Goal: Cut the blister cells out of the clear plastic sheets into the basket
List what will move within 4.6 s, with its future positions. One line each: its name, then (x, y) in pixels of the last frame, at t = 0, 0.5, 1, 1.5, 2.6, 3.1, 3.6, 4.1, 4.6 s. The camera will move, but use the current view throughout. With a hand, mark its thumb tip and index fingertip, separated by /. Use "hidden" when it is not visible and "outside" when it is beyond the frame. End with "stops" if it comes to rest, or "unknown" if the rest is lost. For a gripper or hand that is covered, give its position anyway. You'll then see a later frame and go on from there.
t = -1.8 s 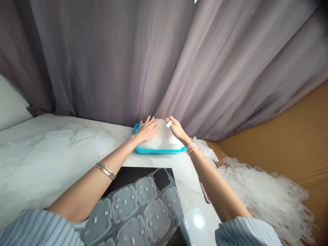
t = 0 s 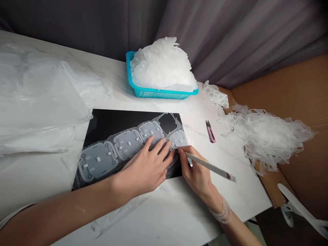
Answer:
white-handled craft knife: (206, 165) (194, 173) (182, 181) (258, 148) (223, 183) (258, 190) (264, 195) (225, 198) (261, 178)
clear plastic blister sheet: (128, 163) (127, 165) (126, 164) (127, 164) (137, 166) (133, 164) stops
translucent blister cell: (179, 139) (179, 139) (179, 138) (215, 138) (179, 150) (185, 151) (186, 150) (181, 143) (190, 143)
left hand: (168, 168)/(173, 151) (168, 169)/(172, 153) (167, 169)/(172, 151) (166, 168)/(174, 152) (189, 149)/(187, 153) (197, 145)/(198, 142) (197, 143)/(202, 139) (183, 131)/(190, 125) (192, 145)/(191, 137)
right hand: (181, 153)/(177, 154) (178, 153)/(171, 147) (177, 155)/(166, 145) (236, 133)/(234, 134) (195, 142)/(213, 156) (216, 142)/(233, 161) (206, 152)/(229, 169) (195, 156)/(213, 175) (209, 143)/(222, 158)

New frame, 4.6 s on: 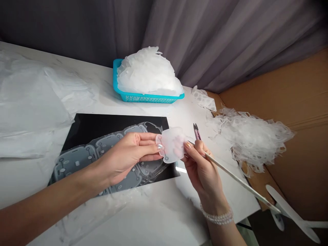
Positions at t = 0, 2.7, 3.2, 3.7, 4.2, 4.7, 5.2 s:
white-handled craft knife: (233, 177) (172, 139) (183, 139) (180, 145) (177, 152) (174, 152) (172, 166)
clear plastic blister sheet: (108, 166) (113, 167) (116, 163) (116, 160) (114, 157) stops
right hand: (187, 144)/(202, 159) (163, 121)/(163, 128) (172, 119)/(169, 124) unknown

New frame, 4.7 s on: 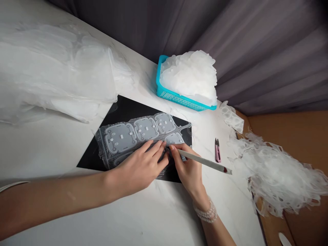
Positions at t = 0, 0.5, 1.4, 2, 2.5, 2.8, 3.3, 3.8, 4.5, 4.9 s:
white-handled craft knife: (199, 159) (194, 172) (257, 162) (278, 205) (219, 184) (205, 172) (238, 207) (242, 210) (245, 204) (247, 197)
clear plastic blister sheet: (139, 145) (140, 144) (141, 146) (142, 146) (146, 144) (144, 143) (155, 144) stops
translucent blister cell: (174, 140) (174, 140) (205, 144) (174, 155) (178, 157) (170, 148) (178, 157) (179, 159) (186, 153) (187, 153)
left hand: (158, 166)/(167, 153) (157, 167)/(166, 152) (153, 166)/(165, 152) (180, 131)/(188, 154) (187, 152)/(187, 158) (176, 142)/(176, 143) (176, 147)/(185, 145) (176, 146)/(186, 143) (184, 156)/(188, 142) (183, 155)/(188, 144)
right hand: (172, 147)/(169, 150) (172, 151)/(168, 154) (218, 144)/(213, 142) (227, 164)/(210, 161) (185, 147)/(201, 160) (197, 145)/(206, 158) (192, 158)/(210, 173) (192, 158)/(211, 176) (200, 154)/(215, 173) (200, 153)/(214, 171)

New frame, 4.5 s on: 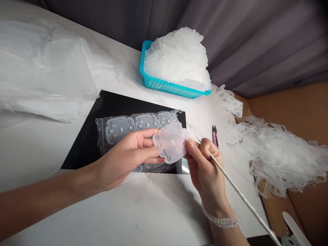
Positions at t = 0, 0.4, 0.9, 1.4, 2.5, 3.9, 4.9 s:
white-handled craft knife: (237, 190) (240, 182) (256, 136) (219, 53) (187, 131) (169, 137) (234, 128)
clear plastic blister sheet: (137, 133) (137, 133) (137, 133) (137, 133) (131, 149) (129, 155) (135, 153)
translucent blister cell: (172, 142) (173, 142) (214, 110) hidden hidden hidden hidden
translucent blister cell: (167, 119) (167, 119) (167, 119) (167, 119) (167, 119) (167, 119) (199, 121)
left hand: (170, 146)/(177, 131) (169, 145)/(177, 133) (159, 131)/(163, 121) (164, 127)/(172, 125) (145, 153)/(149, 130) (143, 154)/(146, 130) (141, 153)/(148, 132)
right hand: (189, 142)/(208, 161) (190, 141)/(207, 159) (223, 107)/(233, 122) (215, 42)/(215, 42) (161, 115)/(158, 113) (148, 125)/(144, 125) (220, 110)/(214, 112)

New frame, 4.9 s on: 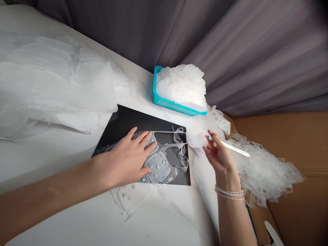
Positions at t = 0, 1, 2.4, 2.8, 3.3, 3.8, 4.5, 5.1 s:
white-handled craft knife: (229, 146) (191, 170) (195, 189) (244, 171) (239, 163) (248, 186) (211, 190) (214, 192)
clear plastic blister sheet: (146, 164) (148, 169) (152, 168) stops
translucent blister cell: (197, 135) (155, 145) (157, 137) (174, 131) (175, 130) (174, 131) (172, 135) (173, 134)
left hand: (152, 164)/(157, 144) (170, 141)/(164, 152) (169, 124)/(178, 116) (175, 133)/(174, 134) (175, 129)/(176, 134) (174, 130)/(174, 135) (195, 144)/(199, 153) (195, 147)/(204, 155)
right hand: (217, 130)/(213, 131) (176, 137)/(189, 148) (174, 160)/(185, 174) (197, 133)/(210, 147) (196, 133)/(209, 147) (200, 137)/(216, 152) (200, 166)/(198, 186) (205, 169)/(203, 193)

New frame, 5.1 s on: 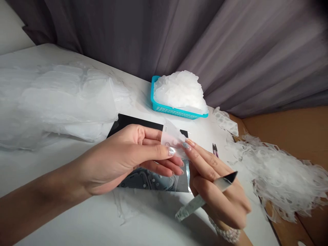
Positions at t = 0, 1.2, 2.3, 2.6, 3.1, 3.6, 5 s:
white-handled craft knife: (206, 195) (233, 160) (227, 162) (230, 136) (220, 85) (220, 99) (182, 138)
clear plastic blister sheet: (148, 179) (148, 179) (148, 179) (148, 179) (148, 179) (145, 171) (148, 162)
translucent blister cell: (173, 139) (169, 140) (171, 139) (198, 121) (203, 94) hidden hidden
left hand: (179, 148)/(187, 156) (160, 142)/(167, 147) (160, 140)/(157, 149) (159, 136)/(149, 148) (151, 136)/(145, 147) (146, 136)/(149, 131) (146, 154)/(150, 147)
right hand: (198, 172)/(194, 197) (188, 137)/(205, 145) (183, 138)/(200, 146) (208, 121)/(221, 130) (219, 84)/(218, 86) (221, 91)/(221, 90) (160, 133)/(158, 133)

